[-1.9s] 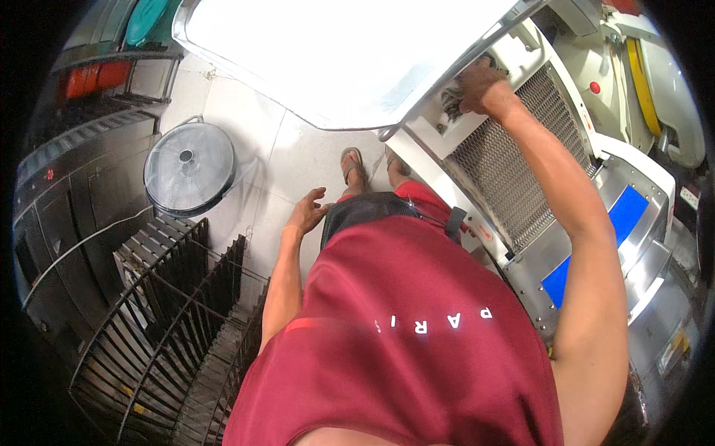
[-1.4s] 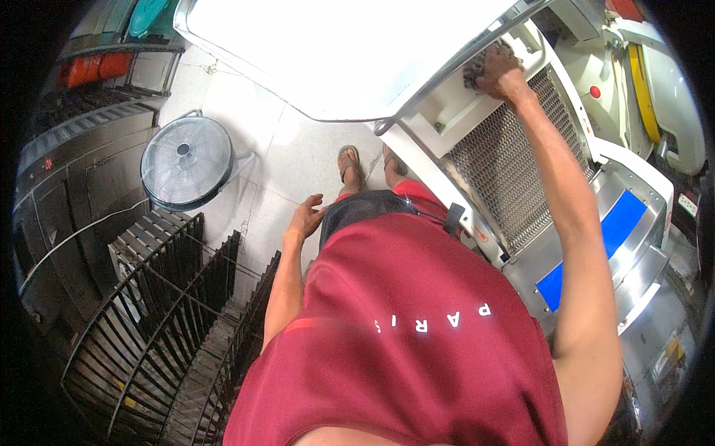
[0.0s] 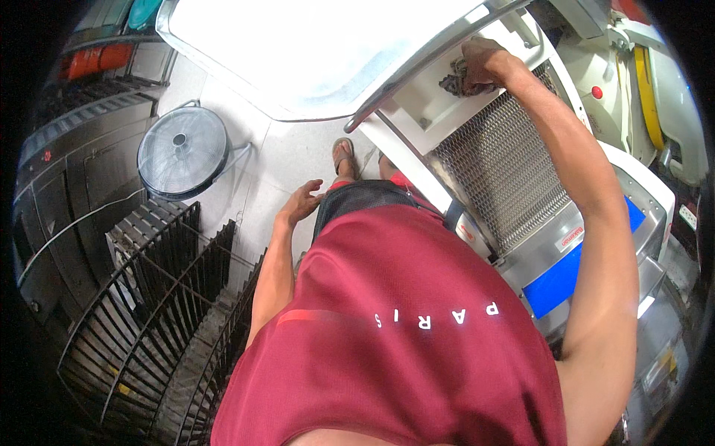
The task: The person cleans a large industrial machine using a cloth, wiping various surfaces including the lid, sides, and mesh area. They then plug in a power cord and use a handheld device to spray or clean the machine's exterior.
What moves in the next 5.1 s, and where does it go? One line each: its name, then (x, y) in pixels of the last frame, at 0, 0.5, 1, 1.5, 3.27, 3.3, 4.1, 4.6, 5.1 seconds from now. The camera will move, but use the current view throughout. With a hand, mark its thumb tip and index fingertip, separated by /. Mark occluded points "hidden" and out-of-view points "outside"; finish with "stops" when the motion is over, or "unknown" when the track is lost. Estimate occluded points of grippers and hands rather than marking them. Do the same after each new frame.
grey striped cleaning cloth: (460, 78) (478, 66) (475, 61) (466, 31) (436, 82) (446, 74) (431, 92) (454, 76) (447, 87)
left hand: (327, 194)/(320, 181) (324, 193)/(314, 178) (323, 195)/(313, 184) (314, 198)/(304, 189) (324, 228)/(319, 214) (324, 228)/(319, 214) (325, 221)/(319, 210) (327, 222)/(324, 211) (328, 218)/(325, 212)
right hand: (470, 85)/(473, 65) (479, 68)/(485, 56) (446, 61)/(454, 43) (441, 28)/(462, 9) (450, 100)/(438, 91) (457, 93)/(446, 83) (446, 107)/(433, 105) (448, 107)/(448, 99) (446, 116)/(444, 110)

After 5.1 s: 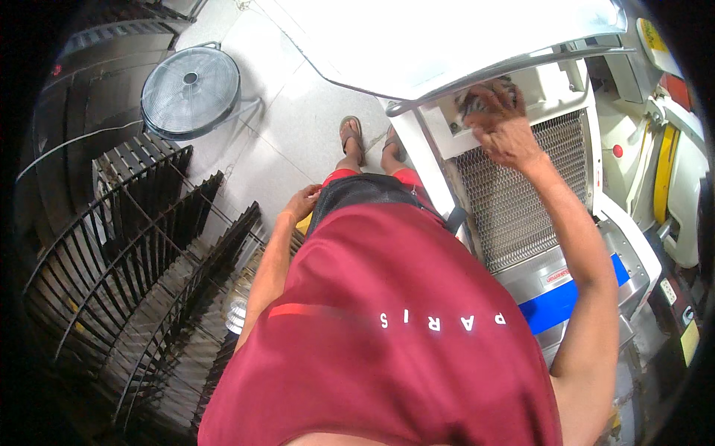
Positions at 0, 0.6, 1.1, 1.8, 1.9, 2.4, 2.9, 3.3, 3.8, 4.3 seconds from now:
grey striped cleaning cloth: (485, 100) (516, 84) (519, 58) hidden hidden hidden hidden hidden hidden hidden
left hand: (323, 192)/(321, 186) (322, 190)/(322, 189) (313, 183)/(313, 178) (305, 189)/(306, 183) (299, 202)/(303, 192) (299, 221)/(302, 207) (310, 216)/(307, 206) (324, 222)/(320, 211) (326, 217)/(317, 206) (324, 215)/(314, 200)
right hand: (476, 128)/(474, 121) (481, 95)/(486, 87) (488, 34)/(501, 26) (470, 32)/(472, 17) (483, 13)/(485, 2) (491, 19)/(493, 9) (486, 24)/(488, 12) (513, 50)/(514, 38) (443, 43)/(440, 28) (446, 65)/(444, 54)

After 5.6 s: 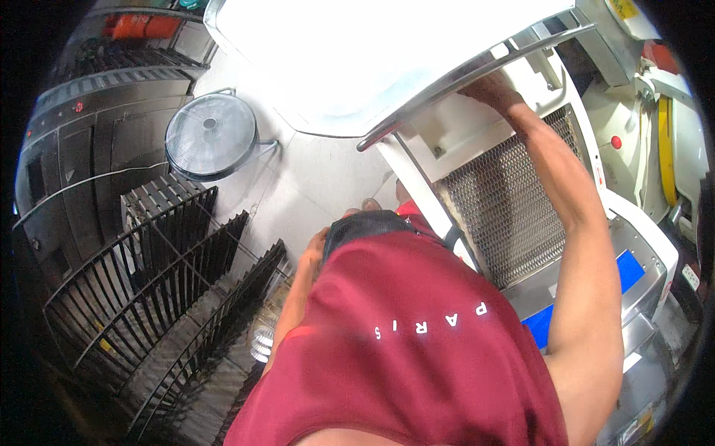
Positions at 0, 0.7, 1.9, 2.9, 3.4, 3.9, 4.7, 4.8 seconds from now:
grey striped cleaning cloth: hidden (489, 83) (515, 80) (540, 82) (480, 70) (524, 115) (302, 184) (283, 155)
left hand: (337, 238)/(337, 229) (339, 243)/(337, 230) (325, 229)/(328, 221) (334, 228)/(334, 220) (334, 227)/(334, 219) (333, 218)/(334, 210) (314, 231)/(310, 222) (307, 242)/(304, 234)
right hand: (454, 84)/(446, 70) (474, 65)/(471, 52) (508, 65)/(510, 50) (540, 66)/(536, 59) (468, 60)/(475, 54) (537, 99)/(523, 83) (293, 162)/(293, 152) (291, 150)/(294, 140)

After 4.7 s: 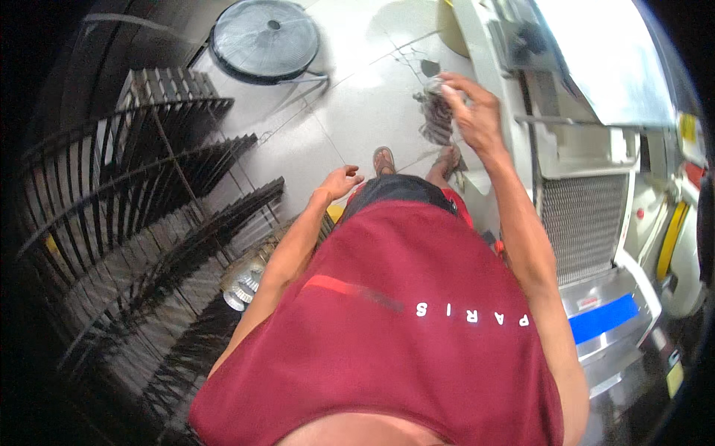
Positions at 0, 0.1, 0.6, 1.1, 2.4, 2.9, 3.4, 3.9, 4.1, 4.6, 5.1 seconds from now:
grey striped cleaning cloth: (437, 116) (423, 79) (406, 87) (439, 107) outside outside outside (561, 28) (580, 27) (538, 27) (583, 57)
left hand: (362, 177)/(356, 168) (346, 187)/(340, 179) (328, 199)/(325, 194) (318, 144)/(317, 139) outside outside outside outside outside outside outside
right hand: (445, 90)/(443, 81) (444, 78)/(443, 72) (436, 61)/(446, 65) (432, 78)/(441, 70) outside outside outside (563, 22)/(577, 43) (579, 24)/(589, 33) (547, 32)/(552, 36) (581, 55)/(592, 62)

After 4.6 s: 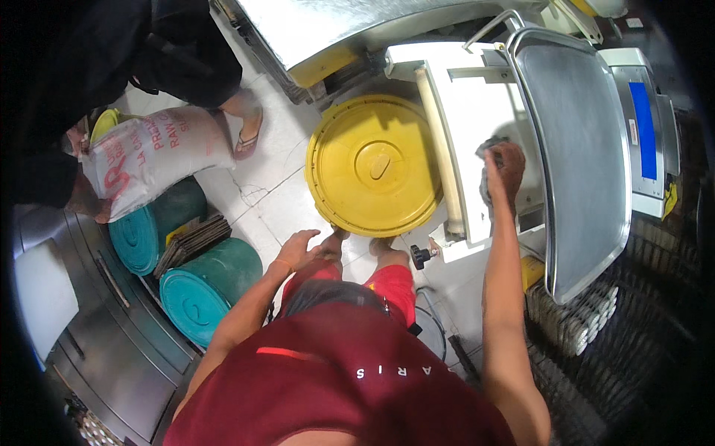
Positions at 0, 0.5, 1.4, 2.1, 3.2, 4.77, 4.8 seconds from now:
grey striped cleaning cloth: (492, 165) (480, 91) (472, 100) (498, 162) (488, 154) (488, 165) (486, 164)
left hand: (319, 249)/(317, 232) (312, 270)/(305, 258) (310, 269)/(302, 260) (420, 195)/(430, 186) (484, 215)/(499, 201) (476, 215)/(479, 210) (472, 216)/(474, 212)
right hand: (490, 151)/(494, 147) (473, 90)/(476, 75) (466, 103)/(465, 87) (515, 209)/(519, 188) (482, 236)/(494, 225) stops

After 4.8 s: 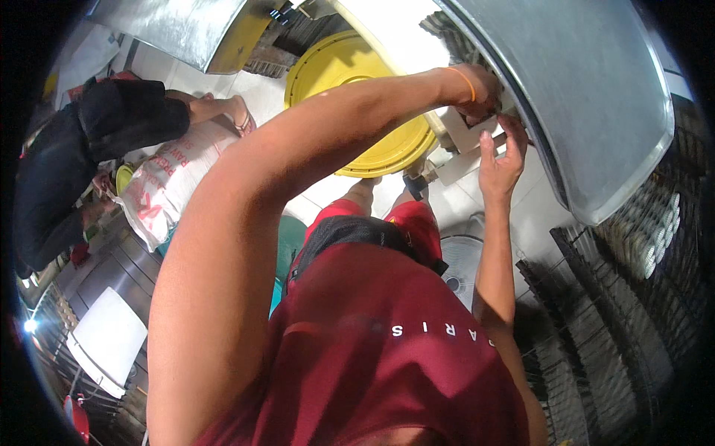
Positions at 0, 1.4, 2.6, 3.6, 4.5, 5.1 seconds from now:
grey striped cleaning cloth: (460, 54) (473, 45) outside (455, 8) (448, 19) outside
left hand: (470, 119)/(475, 113) (491, 108)/(494, 96) (445, 32)/(440, 14) (334, 213)/(330, 205) (233, 46)/(211, 31) (253, 38)/(218, 12)
right hand: (485, 133)/(500, 118) (490, 130)/(504, 113) (488, 138)/(501, 116) (450, 6)/outside (441, 22)/(458, 17) outside

